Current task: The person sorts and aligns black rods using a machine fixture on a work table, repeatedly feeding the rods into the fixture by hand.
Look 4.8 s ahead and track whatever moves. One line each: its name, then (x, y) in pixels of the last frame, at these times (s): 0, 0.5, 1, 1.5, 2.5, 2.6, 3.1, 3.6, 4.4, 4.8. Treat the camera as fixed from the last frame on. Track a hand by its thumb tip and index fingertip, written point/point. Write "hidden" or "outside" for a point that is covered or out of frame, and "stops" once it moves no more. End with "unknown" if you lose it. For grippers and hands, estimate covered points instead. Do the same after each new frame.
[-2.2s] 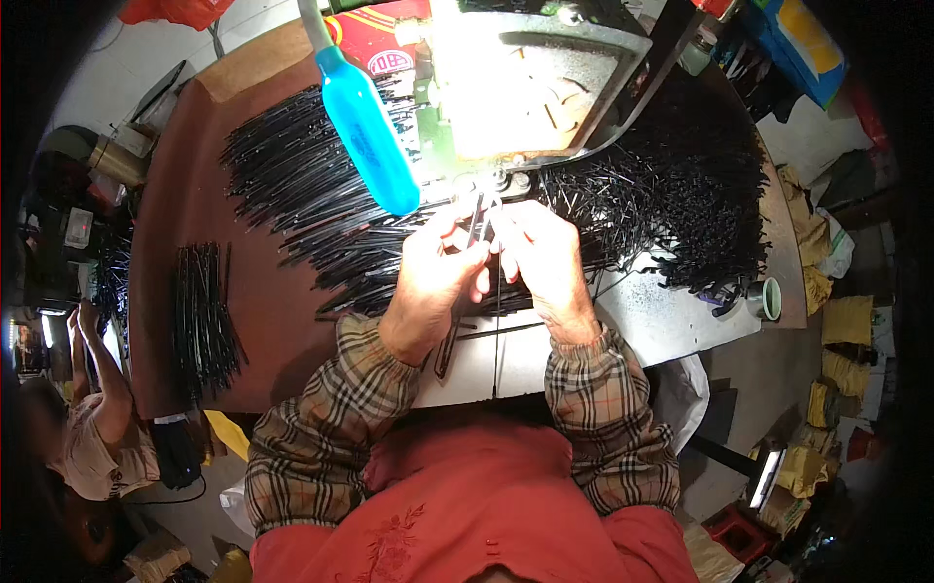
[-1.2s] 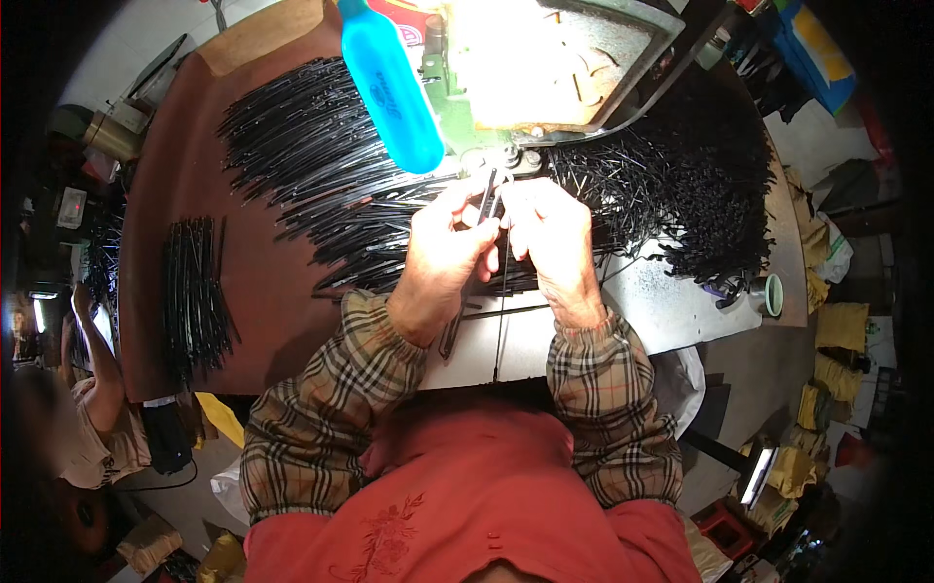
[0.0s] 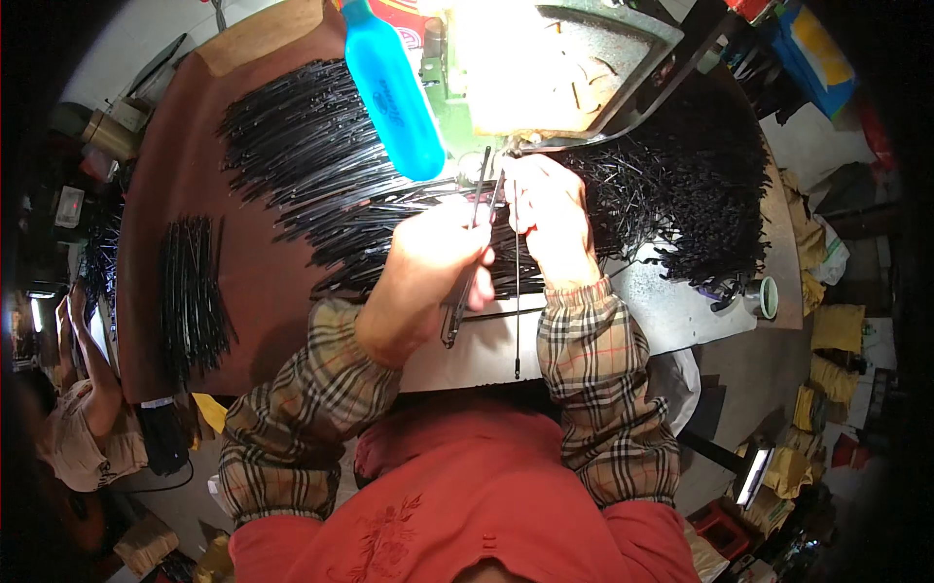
folded black rib assembly: (470, 248) (465, 242) (473, 234) (473, 229) (347, 240) (245, 253) (217, 248) hidden hidden hidden
thin black tipped rod: (517, 274) (483, 269) (490, 259) (491, 256) hidden hidden hidden hidden hidden hidden
short black strut: (505, 313) (505, 313) (505, 313) (505, 313) (505, 313) (505, 313) (496, 310) (520, 317) (495, 235) (452, 221)
left hand: (488, 235)/(496, 226) (486, 252)/(486, 251) (493, 243)/(493, 242) (492, 236)/(495, 243) (370, 254)/(376, 240) (240, 288)/(230, 259) (209, 294)/(196, 273) (480, 322)/(505, 311) (518, 244)/(518, 235) (471, 224)/(482, 209)
right hand: (524, 166)/(506, 178) (512, 185)/(504, 187) (516, 178)/(503, 178) (519, 173)/(504, 175) (541, 208)/(533, 197) (556, 236)/(556, 225) (526, 311)/(538, 308) (568, 308)/(576, 304) (544, 245)/(545, 235) (515, 227)/(507, 214)

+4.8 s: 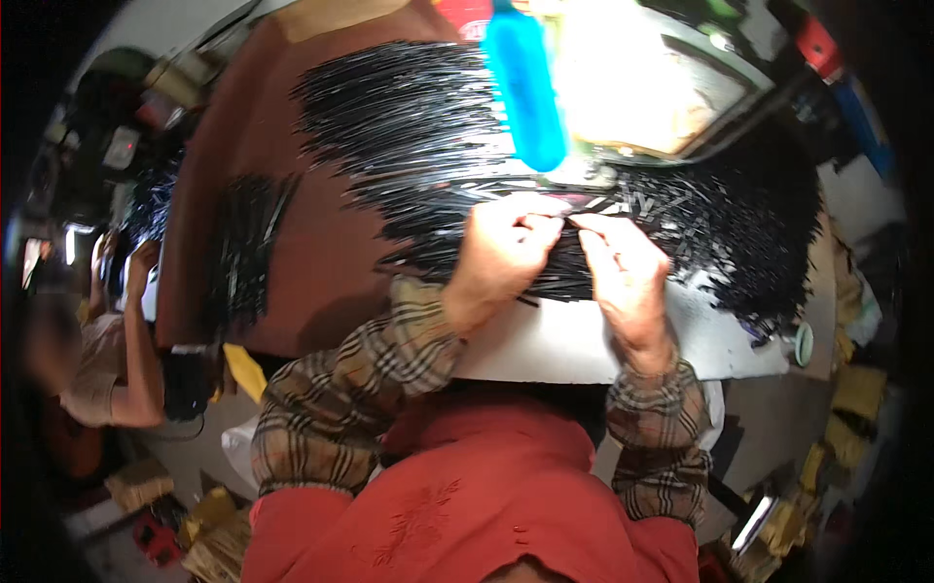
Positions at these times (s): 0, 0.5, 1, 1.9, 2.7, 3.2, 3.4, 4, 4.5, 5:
short black strut: (534, 219) (547, 212) (552, 202) (558, 176) (578, 232) (561, 240) (578, 225) (610, 252) (605, 257) (615, 261)
left hand: (549, 224)/(561, 212) (557, 226)/(563, 210) (552, 209)/(556, 196) (543, 177)/(561, 164) (594, 216)/(591, 221) (593, 241)/(583, 244) (594, 229)/(594, 224) (501, 209)/(503, 198) (449, 177)/(466, 159) (461, 181)/(469, 176)
right hand: (591, 235)/(585, 221) (598, 226)/(592, 204) (597, 211)/(590, 200) (607, 188)/(593, 180) (781, 524)/(825, 479) unknown

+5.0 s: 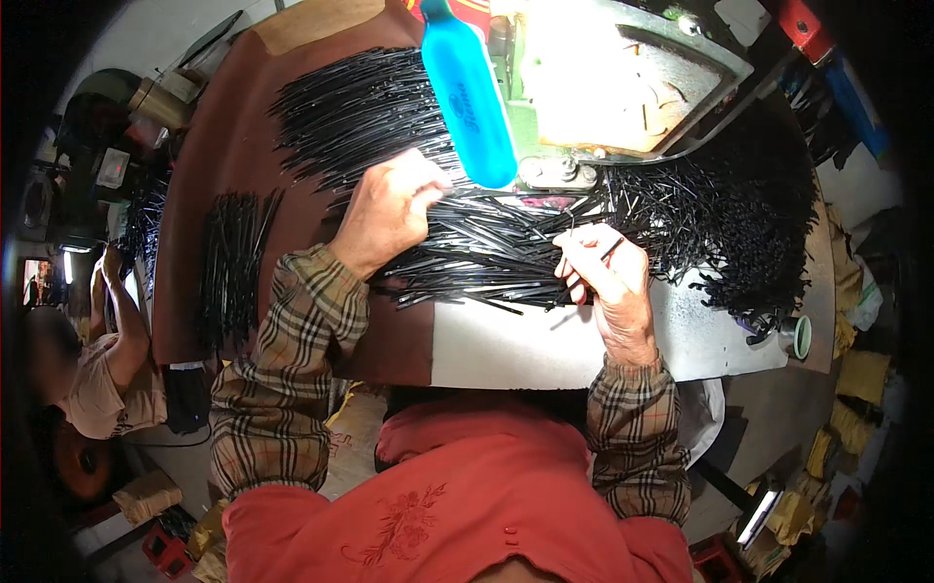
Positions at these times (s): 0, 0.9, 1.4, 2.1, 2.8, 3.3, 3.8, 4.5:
short black strut: (593, 264) (587, 265) (602, 262) (599, 227) (596, 220) (600, 203) stops
long black channel rib: hidden (451, 189) (446, 191) (474, 211) (481, 213) (487, 201) (490, 202) (496, 206)
left hand: (433, 190)/(442, 184) (440, 185)/(448, 172) (463, 193)/(479, 177) (534, 212)/(537, 203) (532, 210)/(534, 196) (527, 195)/(530, 190) (529, 195)/(531, 181) (525, 199)/(533, 180)
right hand: (569, 248)/(560, 243) (557, 249)/(549, 244) (574, 244)/(560, 232) (578, 214)/(563, 202) (577, 206)/(564, 193) (580, 194)/(564, 180) stops

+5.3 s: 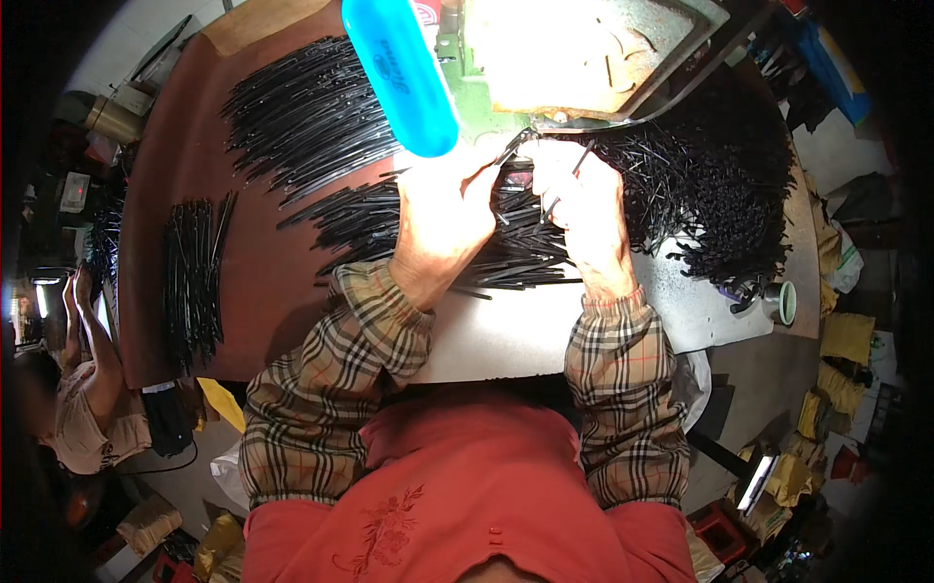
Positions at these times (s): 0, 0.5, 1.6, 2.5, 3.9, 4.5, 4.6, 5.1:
left hand: (482, 174)/(495, 151) (476, 174)/(494, 150) (466, 181)/(494, 147) (477, 174)/(487, 152) (477, 170)/(492, 148) (472, 199)/(503, 149) (474, 192)/(503, 145) (476, 169)/(490, 148)

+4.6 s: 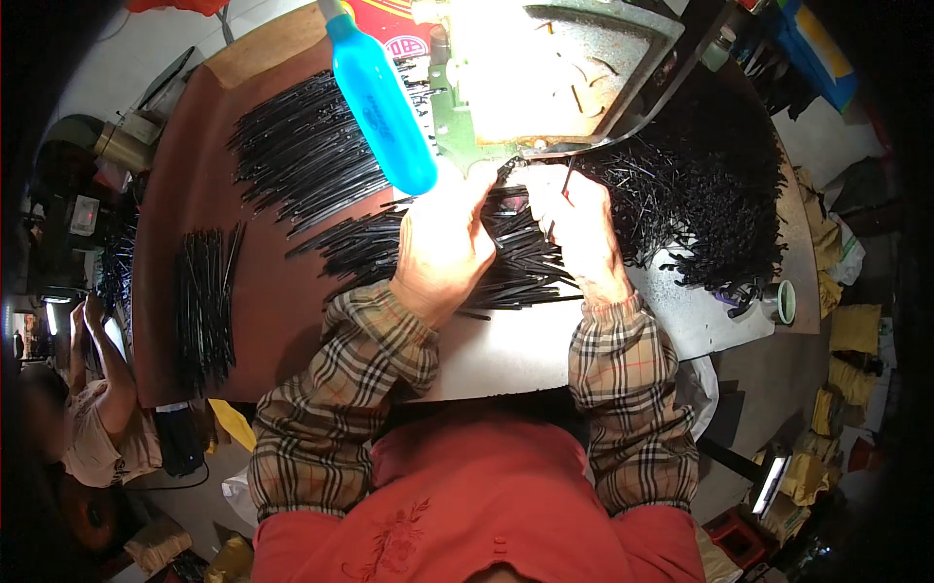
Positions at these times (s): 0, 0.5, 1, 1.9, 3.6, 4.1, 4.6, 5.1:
short black strut: (563, 194) (563, 194) (563, 194) (560, 194) (561, 174) (572, 173) (565, 164) hidden
long black channel rib: (450, 214) (452, 211) (448, 214) (446, 208) (432, 195) (429, 186) (427, 175) (424, 226)
left hand: (468, 219)/(493, 173) (469, 197)/(481, 176) (456, 213)/(486, 179) (471, 214)/(490, 171) (475, 175)/(480, 182) (488, 150)/(481, 174) (478, 143)/(477, 163) (435, 227)/(442, 213)
right hand: (538, 183)/(521, 182) (541, 183)/(518, 178) (540, 183)/(521, 183) (538, 185)/(521, 185) (564, 172)/(556, 171) (574, 166)/(562, 158) (566, 161)/(558, 156) (556, 235)/(552, 232)

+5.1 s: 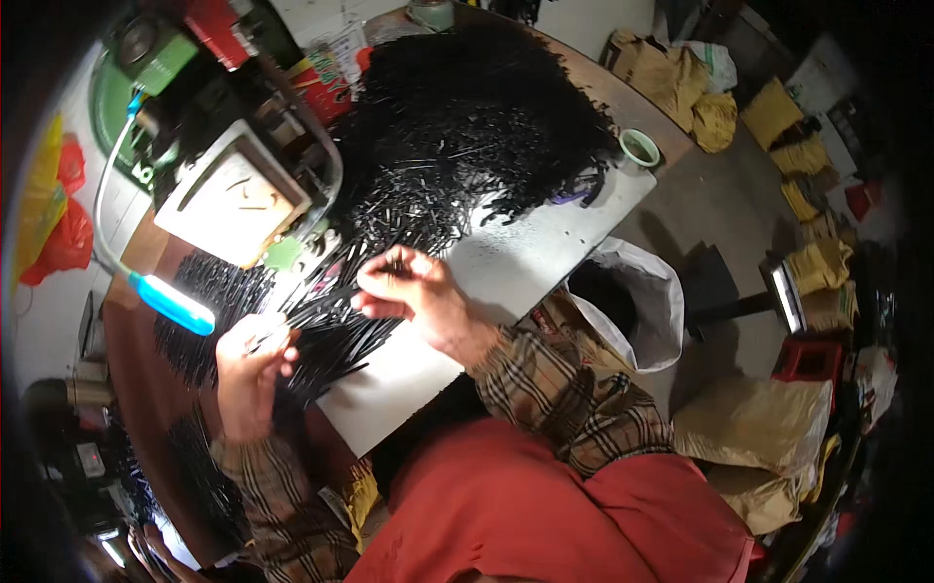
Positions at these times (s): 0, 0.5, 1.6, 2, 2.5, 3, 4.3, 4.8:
long black channel rib: (270, 344) (326, 362) (331, 356) (326, 356) (317, 354) (313, 336) (314, 337) (314, 325)
thin black tipped rod: hidden hidden (402, 340) (369, 347) (367, 349) (363, 330) (340, 350) (336, 335)
left hand: (275, 340)/(278, 325) (298, 348)/(308, 326) (325, 317)/(320, 296) (321, 309)/(315, 291) (319, 308)/(316, 296) (305, 279)/(307, 268) (330, 345)/(336, 329) (327, 328)/(334, 318)
right hand: (364, 277)/(364, 276) (554, 211)/(558, 198) (336, 297)/(332, 296) (324, 283)/(326, 286) (322, 285)/(321, 288) (314, 260)/(312, 269) (311, 274)/(311, 277) (312, 259)/(313, 274)

